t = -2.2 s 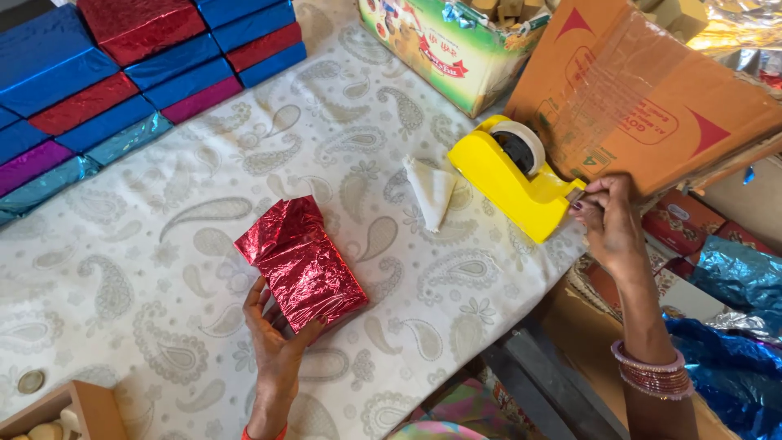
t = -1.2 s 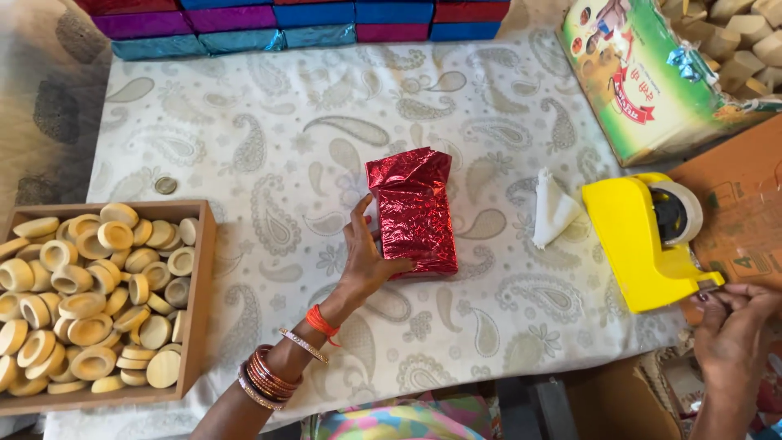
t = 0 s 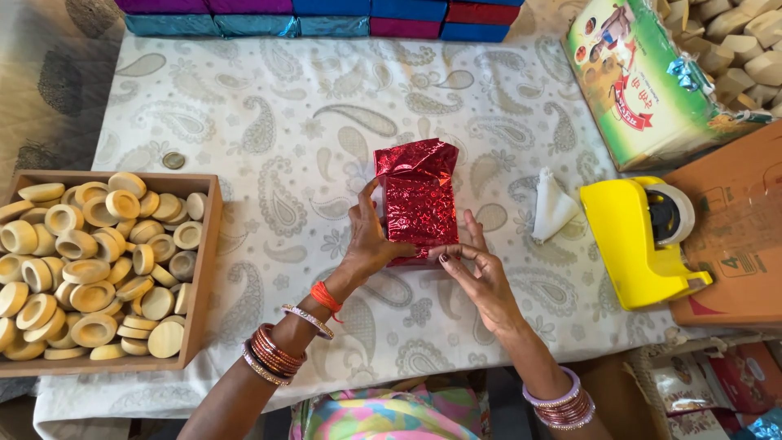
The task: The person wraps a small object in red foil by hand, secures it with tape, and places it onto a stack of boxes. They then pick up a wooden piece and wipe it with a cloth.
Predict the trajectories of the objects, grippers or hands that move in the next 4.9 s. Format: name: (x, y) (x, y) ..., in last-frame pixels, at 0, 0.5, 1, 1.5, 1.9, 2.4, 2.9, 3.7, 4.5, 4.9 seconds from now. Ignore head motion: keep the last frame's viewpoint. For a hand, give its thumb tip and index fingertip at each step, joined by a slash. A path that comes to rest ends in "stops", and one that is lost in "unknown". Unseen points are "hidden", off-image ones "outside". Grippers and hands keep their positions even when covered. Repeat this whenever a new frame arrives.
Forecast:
small box in red foil: (419, 204) (419, 201) (419, 203) (418, 201) (419, 203) (419, 205) (417, 209) (412, 198) (450, 184) (437, 182)
piece of clear tape: (431, 253) (425, 247) (423, 247) (419, 242) (416, 240) hidden hidden hidden hidden hidden
left hand: (417, 254)/(374, 178) (423, 252)/(375, 179) (420, 251)/(375, 180) (420, 252)/(375, 180) (418, 253)/(377, 179) (420, 254)/(381, 181) (378, 196)/(347, 178) (378, 215)/(351, 173) (415, 212)/(377, 134) (430, 220)/(403, 157)
right hand: (444, 264)/(435, 257) (435, 255)/(428, 248) (435, 254)/(428, 248) (427, 251)/(424, 244) (428, 254)/(455, 199) (428, 222)/(467, 180) (459, 235)/(459, 209) (444, 198)/(440, 164) (501, 211)/(484, 173) (452, 216)/(467, 166)

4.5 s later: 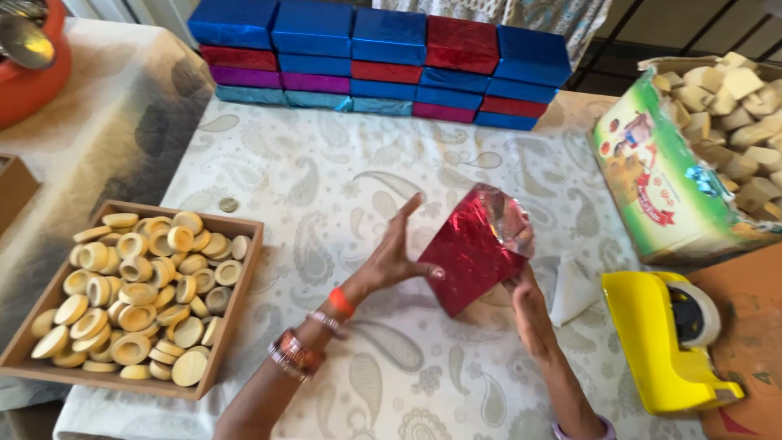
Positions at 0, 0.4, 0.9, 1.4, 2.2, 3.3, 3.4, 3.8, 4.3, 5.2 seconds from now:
small box in red foil: (475, 251) (463, 246) (459, 242) (463, 246) (443, 260) (457, 261) (456, 261) (457, 262) (457, 265) (464, 264)
left hand: (440, 272)/(413, 197) (453, 282)/(434, 220) (442, 273)/(415, 234) (438, 271)/(421, 239) (436, 281)/(424, 243) (436, 285)/(424, 240) (436, 286)/(427, 243) (435, 286)/(441, 247) (440, 287)/(452, 255) (442, 283)/(455, 263)
right hand: (522, 283)/(510, 244) (475, 281)/(493, 236) (476, 268)/(502, 229) (505, 270)/(557, 236) (439, 250)/(446, 240) (499, 295)/(498, 250) (499, 296)/(495, 248) (484, 292)/(489, 252) (481, 287)/(478, 264) (472, 262)/(483, 229)

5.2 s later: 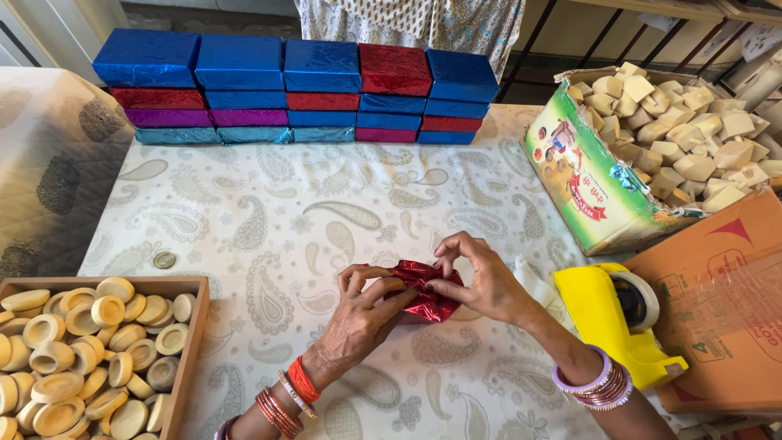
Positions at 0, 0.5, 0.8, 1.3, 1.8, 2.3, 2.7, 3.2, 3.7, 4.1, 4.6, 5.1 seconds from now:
right hand: (432, 288)/(438, 253) (430, 277)/(422, 264) (427, 276)/(417, 259) (432, 262)/(424, 256) (431, 279)/(424, 263) (435, 251)/(429, 247) (419, 271)/(414, 231) (428, 281)/(414, 275) (428, 285)/(415, 277) (502, 282)/(483, 250) (469, 317)/(451, 264) (453, 328)/(439, 283)

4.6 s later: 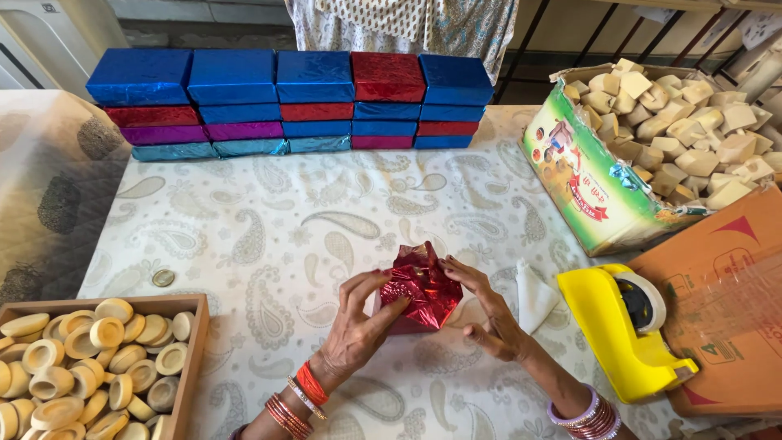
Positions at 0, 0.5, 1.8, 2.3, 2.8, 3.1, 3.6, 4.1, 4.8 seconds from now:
small box in red foil: (419, 292) (421, 297) (420, 301) (418, 298) (422, 294) (422, 295) (416, 306) stops
left hand: (396, 319)/(404, 300) (403, 316)/(410, 300) (395, 315)/(409, 294) (396, 319)/(415, 291) (405, 325)/(419, 295) (407, 321)/(418, 298) (405, 319)/(416, 296) (399, 312)/(414, 290) (407, 321)/(417, 306)
right hand: (465, 328)/(447, 273) (450, 339)/(436, 292) (439, 338)/(426, 295) (441, 339)/(422, 301) (449, 320)/(441, 268) (441, 274)/(446, 238) (422, 283)/(405, 270) (419, 284)/(411, 270) (425, 283)/(419, 273)

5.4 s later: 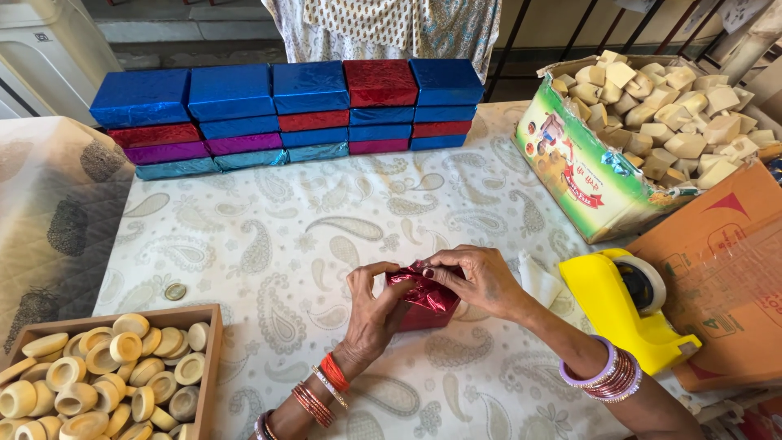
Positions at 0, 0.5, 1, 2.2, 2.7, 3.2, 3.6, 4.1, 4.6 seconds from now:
small box in red foil: (424, 298) (424, 298) (423, 296) (421, 294) (420, 300) (422, 303) (426, 308) (436, 319) (429, 318)
left hand: (408, 300)/(410, 281) (405, 299)/(405, 262) (409, 299)/(410, 277) (416, 307)/(416, 290) (406, 297)/(408, 288) (413, 304)/(420, 290) (417, 315)/(417, 306) (424, 335)/(422, 323) (423, 330)/(421, 320)
right hand: (430, 273)/(425, 264) (430, 286)/(427, 276) (446, 324)/(433, 266) (440, 297)/(435, 284) (438, 288)/(436, 278) (438, 288)/(426, 278) (445, 299)/(433, 287) (441, 307)/(432, 297) (435, 299)/(430, 292)

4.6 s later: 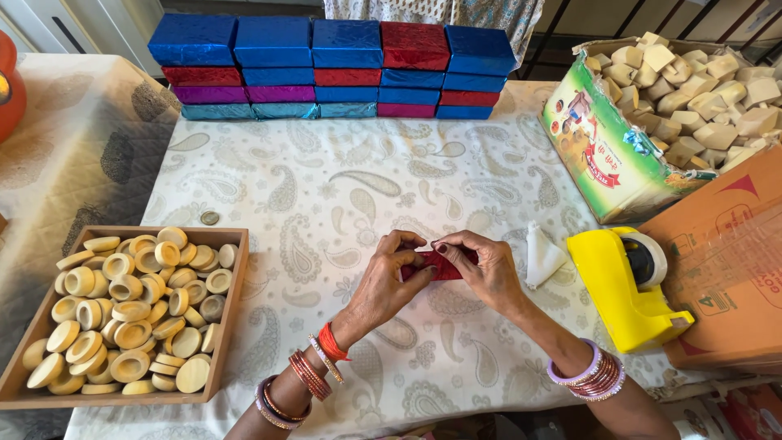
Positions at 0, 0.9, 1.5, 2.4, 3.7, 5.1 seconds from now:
left hand: (430, 275)/(428, 267) (426, 274)/(423, 260) (429, 273)/(423, 250) (432, 269)/(423, 245) (429, 273)/(411, 234) (427, 275)/(406, 232)

